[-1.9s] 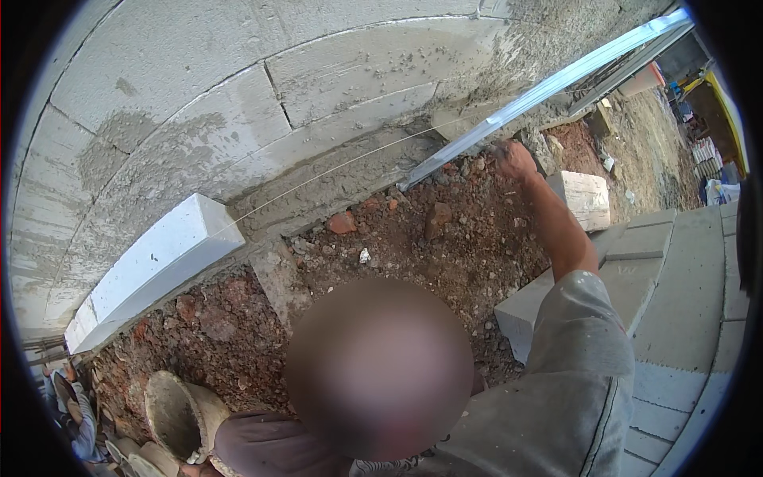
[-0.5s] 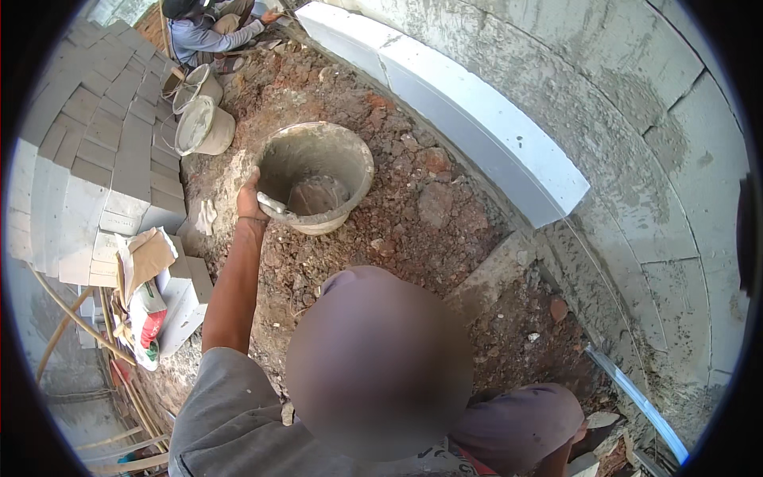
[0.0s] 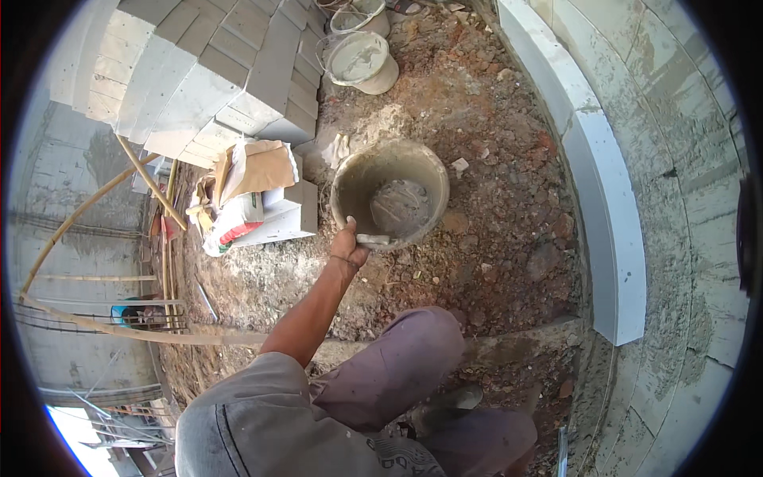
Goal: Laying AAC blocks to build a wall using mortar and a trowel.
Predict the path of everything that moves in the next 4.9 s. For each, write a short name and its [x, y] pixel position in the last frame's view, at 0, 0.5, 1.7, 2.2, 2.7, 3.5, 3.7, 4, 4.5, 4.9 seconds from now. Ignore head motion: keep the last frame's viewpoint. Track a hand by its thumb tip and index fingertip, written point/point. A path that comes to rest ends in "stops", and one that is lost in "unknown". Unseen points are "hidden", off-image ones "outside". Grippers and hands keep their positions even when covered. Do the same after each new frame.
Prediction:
empty mortar-stained bucket: [391, 194] [323, 197] stops
wooden-handled trowel: hidden [562, 411] hidden outside hidden outside outside outside outside outside
white AAC block: hidden hidden hidden hidden hidden hidden hidden hidden outside [109, 409]
left hand: [350, 212]/[360, 209] [302, 294]/[301, 305] [308, 110]/[335, 100] outside unknown
right hand: [540, 419]/[545, 422] [532, 458]/[544, 448] outside outside unknown

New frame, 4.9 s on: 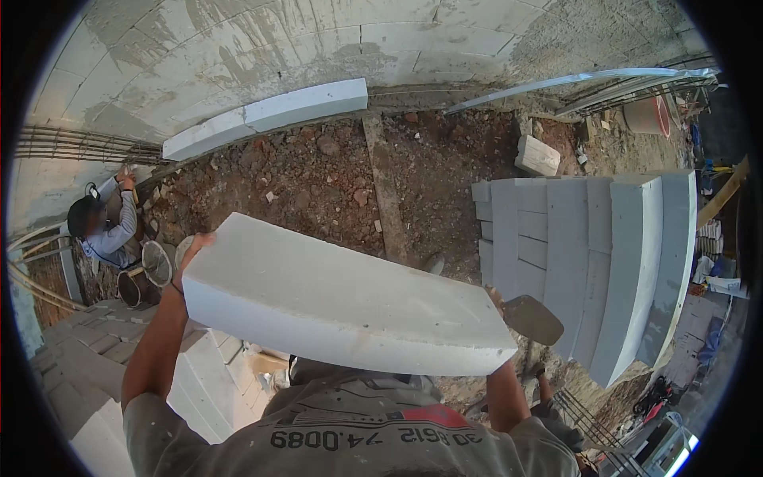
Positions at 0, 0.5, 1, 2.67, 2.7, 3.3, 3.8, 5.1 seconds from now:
bucket full of mortar: [184, 252] [184, 252] [184, 252] [184, 252] [184, 252] [184, 252] [200, 271] [348, 188]
wooden-handled trowel: [528, 317] [431, 180] [405, 153] [277, 311] [277, 313] [193, 272] [177, 262] [355, 156]
white AAC block: [346, 298] [341, 278] [351, 231] [308, 300] [306, 303] [295, 283] [299, 263] [296, 270]
left hand: [209, 234]/[233, 239] [234, 327]/[251, 321] [319, 270]/[300, 281] [338, 277]/[300, 288] [338, 284]/[301, 293] [331, 270]/[312, 299] [331, 250]/[312, 281] [313, 259]/[294, 281]
right hand: [481, 286]/[465, 288] [409, 201]/[404, 209] [384, 174]/[385, 187] [276, 295]/[271, 276] [278, 302]/[271, 283] [210, 277]/[209, 277] [185, 280]/[186, 277] [350, 171]/[350, 171]

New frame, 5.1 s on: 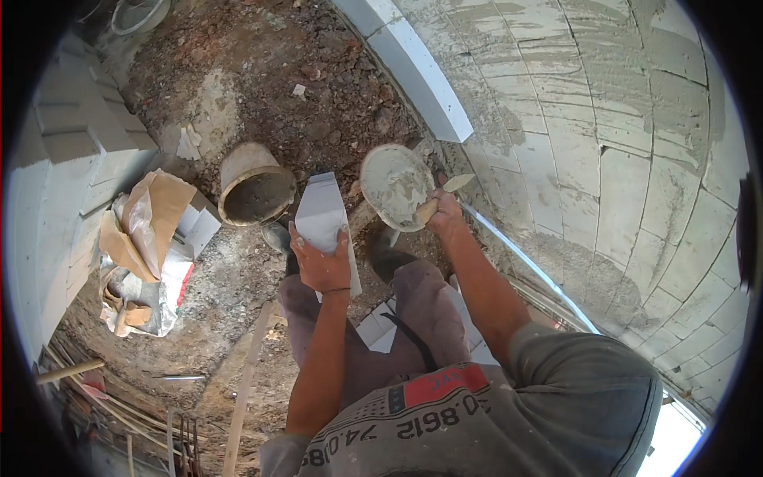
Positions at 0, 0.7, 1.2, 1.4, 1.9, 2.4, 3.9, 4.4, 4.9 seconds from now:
bucket full of mortar: [397, 186] [434, 228] [419, 200] [413, 188] [405, 177] [357, 137] [338, 136] stops
wooden-handled trowel: [451, 187] [464, 246] [454, 223] [445, 220] [447, 186] [406, 130] [352, 153] [348, 153] [351, 144]
white AAC block: [324, 227] [369, 212] [378, 212] [385, 210] [373, 206] [352, 208] [369, 205] [366, 207] [378, 202]
left hand: [343, 229]/[290, 223] [363, 196]/[310, 197] [375, 209]/[326, 197] [382, 210]/[334, 198] [394, 224]/[345, 210] [380, 238]/[327, 217] [405, 225]/[360, 210] [401, 229]/[357, 213] [405, 232]/[368, 214]
right hand: [431, 188]/[430, 187] [451, 236]/[448, 234] [443, 209]/[438, 206] [433, 205]/[429, 201] [430, 176]/[422, 172] [385, 136]/[382, 134] [384, 162]/[383, 157] [367, 161]/[373, 158] [380, 144]/[388, 142]

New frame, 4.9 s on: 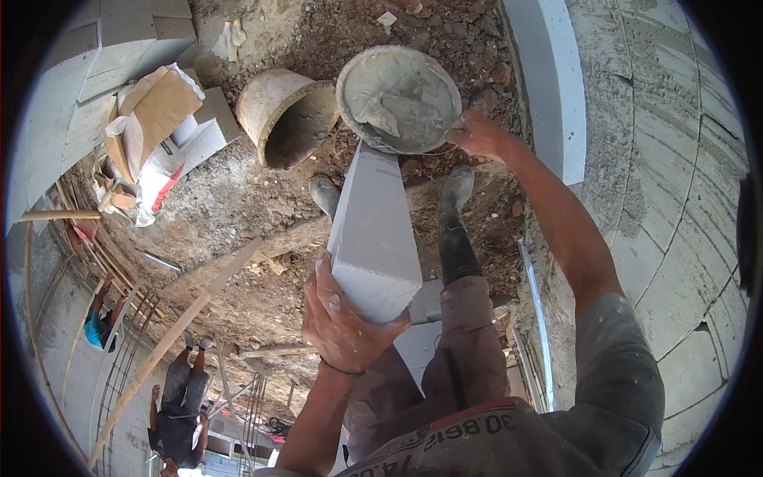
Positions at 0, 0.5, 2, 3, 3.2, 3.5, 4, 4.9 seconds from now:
wooden-handled trowel: [411, 118] [417, 175] [343, 233] [340, 220] [335, 261] [346, 302] [378, 289] [401, 121]
white AAC block: [373, 236] [306, 271] [291, 275] [309, 286] [304, 288] [293, 286] [290, 278] [292, 279]
left hand: [395, 295]/[332, 257] [329, 355]/[263, 336] [304, 365]/[243, 357] [328, 365]/[289, 358] [332, 367]/[279, 355] [324, 358]/[264, 345] [313, 356]/[256, 350] [322, 355]/[259, 353]
right hand: [448, 136]/[463, 139] [453, 212]/[457, 200] [392, 252]/[376, 231] [369, 214]/[375, 218] [371, 256]/[374, 253] [391, 314]/[392, 312] [419, 309]/[422, 298] [436, 138]/[442, 131]

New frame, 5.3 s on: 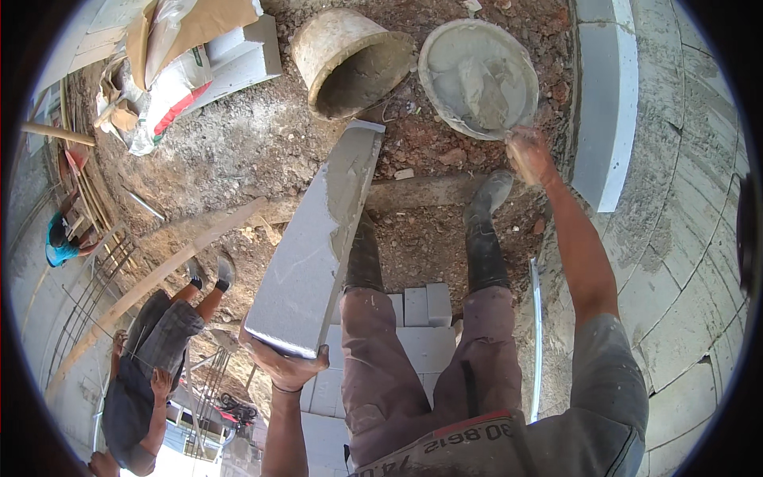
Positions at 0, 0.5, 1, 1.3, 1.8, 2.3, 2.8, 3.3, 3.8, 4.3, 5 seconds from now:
wooden-handled trowel: [488, 99] [380, 170] [358, 241] [352, 301] [423, 147] [383, 138] [367, 179] [393, 235] [390, 209] [412, 142] [383, 199]
white AAC block: [316, 243] [306, 262] [312, 268] [310, 271] [311, 241] hidden hidden hidden [304, 245] [300, 249] [303, 252]
left hand: [328, 348]/[251, 331] [343, 343]/[256, 331] [336, 330]/[265, 297] [337, 330]/[263, 296] [319, 313]/[243, 290] unknown
right hand: [510, 134]/[509, 137] [409, 221]/[410, 206] [412, 267]/[406, 251] [408, 331]/[405, 316] [415, 198]/[424, 188] [411, 168]/[411, 147] [405, 200]/[399, 182] [421, 266]/[420, 258] [427, 212]/[445, 233] [414, 177]/[414, 177] [396, 239]/[395, 242]

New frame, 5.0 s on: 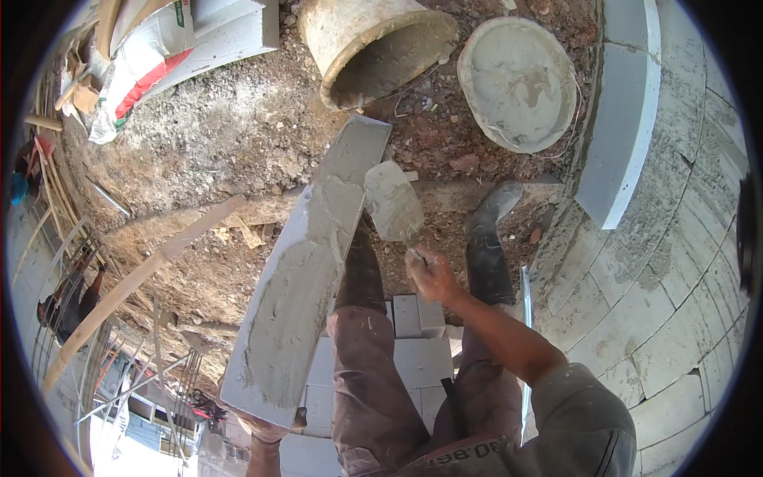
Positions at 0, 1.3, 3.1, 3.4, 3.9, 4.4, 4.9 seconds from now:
wooden-handled trowel: [395, 206] [424, 132] [404, 288] [416, 377] [430, 347] [409, 416] [389, 389]
white AAC block: [305, 274] [340, 286] [343, 341] [340, 351] [341, 340] [331, 321] [362, 251]
left hand: [316, 409]/[258, 390] [336, 417]/[279, 391] [386, 398]/[316, 384] [380, 389]/[314, 384] [372, 377]/[299, 359] [284, 345]/[276, 309] [284, 285]/[289, 261]
right hand: [410, 254]/[407, 256] [451, 163]/[448, 168] [488, 312]/[483, 317] [498, 402]/[503, 398] [501, 372]/[498, 373] [479, 449]/[467, 447] [428, 431]/[438, 421]

